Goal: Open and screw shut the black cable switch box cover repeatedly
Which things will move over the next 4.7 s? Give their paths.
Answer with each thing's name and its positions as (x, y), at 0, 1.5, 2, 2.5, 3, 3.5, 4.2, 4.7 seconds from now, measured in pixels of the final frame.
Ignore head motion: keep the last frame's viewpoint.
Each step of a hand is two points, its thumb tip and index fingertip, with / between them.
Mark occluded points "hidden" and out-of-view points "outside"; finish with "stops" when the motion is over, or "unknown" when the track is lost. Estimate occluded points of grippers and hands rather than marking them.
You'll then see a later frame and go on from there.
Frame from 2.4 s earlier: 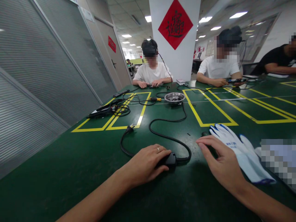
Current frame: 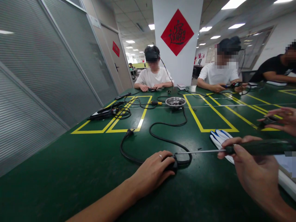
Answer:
green-handled screwdriver: (250, 148) (251, 154) (256, 147) (243, 151) (224, 156) (221, 154) (218, 152) (232, 150)
black switch box cover: (171, 162) (172, 162) (168, 161) stops
black switch box base: (173, 168) (173, 168) (169, 170) (166, 169) stops
small black screw: (200, 149) (200, 149) (197, 150) (169, 156) (157, 163) hidden hidden hidden
left hand: (172, 174)/(177, 162) (172, 174)/(177, 161) (165, 174)/(170, 160) (156, 147)/(162, 150) (157, 147)/(162, 152) (159, 152)/(160, 159) (160, 165)/(159, 166) (158, 167)/(159, 163)
right hand: (234, 147)/(241, 139) (233, 152)/(243, 145) (238, 143)/(252, 140) (234, 150)/(238, 141) (216, 158)/(218, 150) (215, 153)/(216, 147) (212, 153)/(212, 147) (226, 148)/(225, 143)

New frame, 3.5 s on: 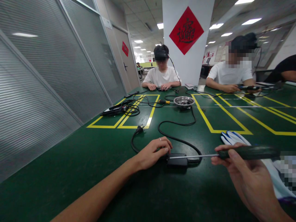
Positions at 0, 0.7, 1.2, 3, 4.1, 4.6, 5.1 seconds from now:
green-handled screwdriver: (238, 154) (234, 152) (250, 150) (256, 140) (253, 139) (251, 144) (244, 151)
black switch box base: (177, 166) (177, 166) (178, 167) (183, 165) (177, 166) stops
left hand: (171, 148)/(172, 155) (171, 161)/(170, 162) (169, 163)/(170, 159) (182, 170)/(188, 159) (168, 171)/(176, 158) stops
right hand: (230, 153)/(231, 147) (227, 153)/(227, 147) (243, 149)/(242, 143) (274, 143)/(290, 123) (257, 145)/(286, 122) (252, 147)/(284, 125) unknown

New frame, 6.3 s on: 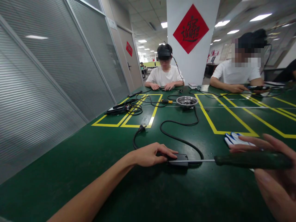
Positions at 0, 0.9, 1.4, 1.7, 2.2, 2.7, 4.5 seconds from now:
green-handled screwdriver: (238, 160) (237, 154) (240, 154) (228, 154) (220, 155) (221, 155) (237, 161)
black switch box cover: (178, 159) (178, 158) (180, 160) (166, 146) (168, 145) (168, 146) hidden
black switch box base: (178, 167) (178, 166) (182, 169) (168, 153) stops
black power cable with switch circuit board: (191, 163) (192, 161) (192, 163) (177, 148) (178, 148) (179, 148) (177, 143)
left hand: (167, 161)/(180, 159) (166, 161)/(181, 160) (179, 174)/(186, 153) (169, 156)/(172, 142) (171, 153)/(173, 143) (166, 156)/(170, 142) (169, 146)/(167, 142)
right hand: (253, 169)/(265, 141) (241, 161)/(253, 134) (238, 141)/(231, 141) (219, 150)/(219, 142) (216, 154)/(217, 146) (216, 154)/(215, 145) unknown

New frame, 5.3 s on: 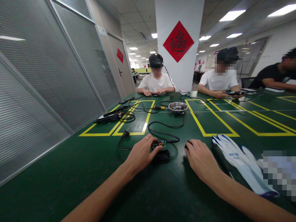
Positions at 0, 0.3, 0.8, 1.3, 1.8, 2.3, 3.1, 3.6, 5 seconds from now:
black switch box cover: (189, 145) (195, 148) (195, 148) (195, 148) (195, 148) (194, 148) (200, 154) (201, 148) (173, 165)
black switch box base: (161, 157) (162, 159) (178, 178) (180, 182) (183, 181) (179, 178) (174, 173) (174, 174) (175, 172)
black power cable with switch circuit board: (168, 142) (169, 141) (174, 146) (189, 171) (190, 172) (183, 165) stops
left hand: (161, 146)/(159, 143) (161, 146)/(159, 143) (166, 152)/(163, 147) (183, 190)/(178, 171) (181, 191)/(184, 170) (174, 173)/(184, 158) (177, 176)/(179, 161) (175, 162)/(177, 156) (180, 178)/(179, 153)
right hand: (186, 151)/(183, 146) (168, 167)/(162, 160) (191, 188)/(187, 185) (197, 174)/(188, 169) (196, 177)/(186, 170) (199, 160)/(192, 149) (203, 160)/(201, 157) (205, 157)/(205, 145) (211, 155)/(208, 149)

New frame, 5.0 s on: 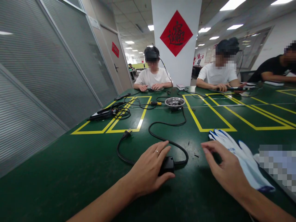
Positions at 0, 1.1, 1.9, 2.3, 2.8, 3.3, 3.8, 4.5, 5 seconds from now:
green-handled screwdriver: hidden (262, 139) (247, 143) (242, 146) (241, 147) (239, 147) (239, 147) (239, 145) (237, 144)
small black screw: (189, 143) (189, 143) (184, 144) (175, 154) (174, 156) (173, 157) (173, 157) hidden hidden
left hand: (173, 176)/(173, 150) (169, 174)/(170, 162) (170, 176)/(171, 162) (170, 176)/(172, 162) (170, 175)/(173, 162) (170, 175)/(173, 161) (170, 175)/(173, 162) (170, 175)/(175, 157) (170, 174)/(176, 160)
right hand: (206, 151)/(203, 146) (246, 130)/(258, 134) (238, 137)/(250, 134) (239, 138)/(245, 139) (237, 139)/(242, 139) (233, 140)/(238, 142) (235, 140)/(238, 142) (234, 138)/(235, 143) unknown

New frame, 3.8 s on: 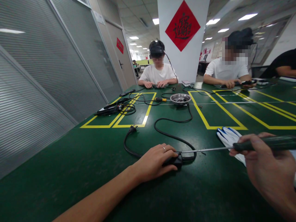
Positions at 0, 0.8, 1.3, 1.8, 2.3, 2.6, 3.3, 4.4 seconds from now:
green-handled screwdriver: (253, 145) (253, 144) (251, 143) (250, 142) (266, 140) (282, 143) (254, 137) (234, 143)
black power cable with switch circuit board: (185, 159) (186, 159) (186, 159) (185, 159) (186, 159) (186, 159) (194, 156) (194, 156)
small black screw: (203, 154) (203, 154) (203, 154) (203, 154) (203, 154) (203, 154) (183, 155) hidden
left hand: (177, 170)/(180, 158) (177, 170)/(182, 153) (177, 169)/(183, 156) (177, 169)/(181, 157) (177, 169)/(183, 157) (171, 172)/(174, 153) (174, 176)/(177, 151) (172, 160)/(171, 160)

